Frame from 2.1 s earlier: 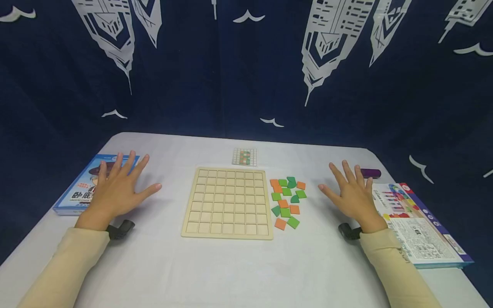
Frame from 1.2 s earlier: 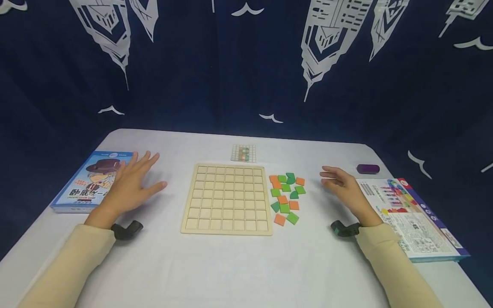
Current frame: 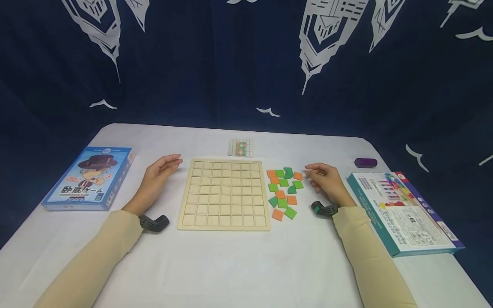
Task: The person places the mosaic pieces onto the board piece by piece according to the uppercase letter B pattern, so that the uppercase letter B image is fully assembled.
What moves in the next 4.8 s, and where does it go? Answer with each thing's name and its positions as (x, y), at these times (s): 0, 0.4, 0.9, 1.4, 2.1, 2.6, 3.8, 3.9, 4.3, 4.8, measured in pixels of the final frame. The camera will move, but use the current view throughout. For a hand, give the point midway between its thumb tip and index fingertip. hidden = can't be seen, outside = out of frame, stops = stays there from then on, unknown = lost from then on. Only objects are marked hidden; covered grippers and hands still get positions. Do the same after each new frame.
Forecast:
orange square tile: (297, 175) (297, 175) (297, 175) (298, 173) (295, 169) (285, 166) (256, 163) (254, 163) (242, 164) (229, 164)
left hand: (184, 160) (191, 174) (195, 181) (194, 181) unknown
right hand: (312, 171) (309, 177) (307, 178) (308, 175) (303, 171) (293, 168) (264, 165) (261, 165) (250, 165) (236, 164)

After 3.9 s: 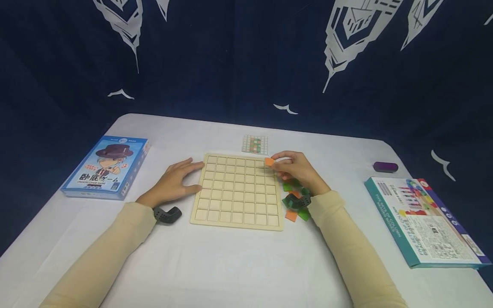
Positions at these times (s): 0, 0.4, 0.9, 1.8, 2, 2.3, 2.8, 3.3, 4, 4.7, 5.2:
orange square tile: (269, 161) (257, 161) (244, 160) (232, 166) stops
right hand: (277, 164) (264, 163) (250, 161) (240, 165) (240, 167) (238, 168) (237, 169) (245, 164) (285, 154) (300, 159) (303, 169)

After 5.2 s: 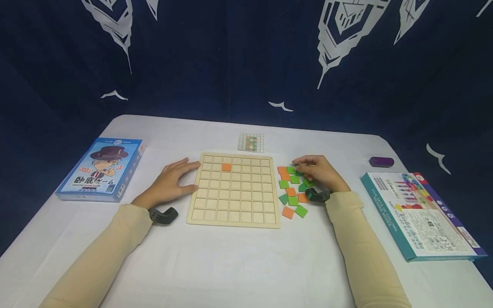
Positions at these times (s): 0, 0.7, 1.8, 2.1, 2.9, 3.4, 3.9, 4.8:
light green square tile: (291, 169) (290, 168) (288, 160) (282, 158) (261, 158) (246, 160) (238, 166) (235, 167)
right hand: (299, 166) (298, 169) (295, 163) (290, 160) (270, 159) (254, 161) (246, 166) (243, 168)

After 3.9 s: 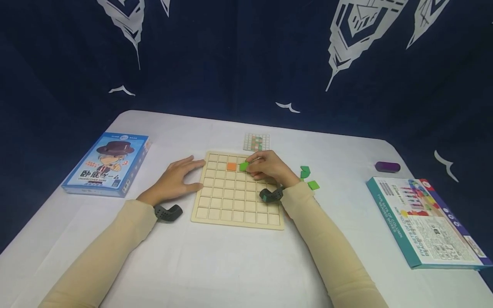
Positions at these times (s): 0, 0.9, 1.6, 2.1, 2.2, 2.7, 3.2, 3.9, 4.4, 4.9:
right hand: (252, 166) (249, 168) (271, 154) (298, 152) (304, 152) (316, 156) (315, 162) (313, 169) (312, 168) (315, 159)

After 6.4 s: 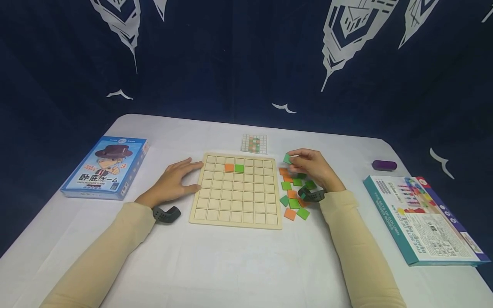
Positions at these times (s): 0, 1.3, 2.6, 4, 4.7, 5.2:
dark green rounded tile: (287, 159) (250, 168) stops
right hand: (294, 158) (256, 165) (255, 168) (292, 173) (296, 186) (295, 188)

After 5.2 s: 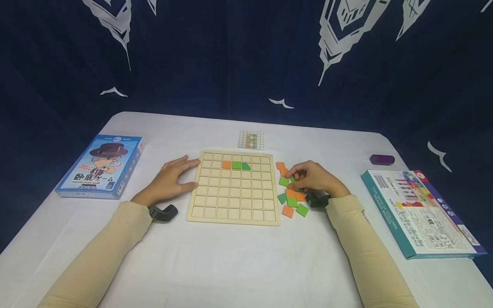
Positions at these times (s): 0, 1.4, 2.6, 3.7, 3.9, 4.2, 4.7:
light green square tile: (283, 181) (279, 171) (244, 167) (226, 171) stops
right hand: (293, 184) (288, 174) (252, 167) (235, 172) stops

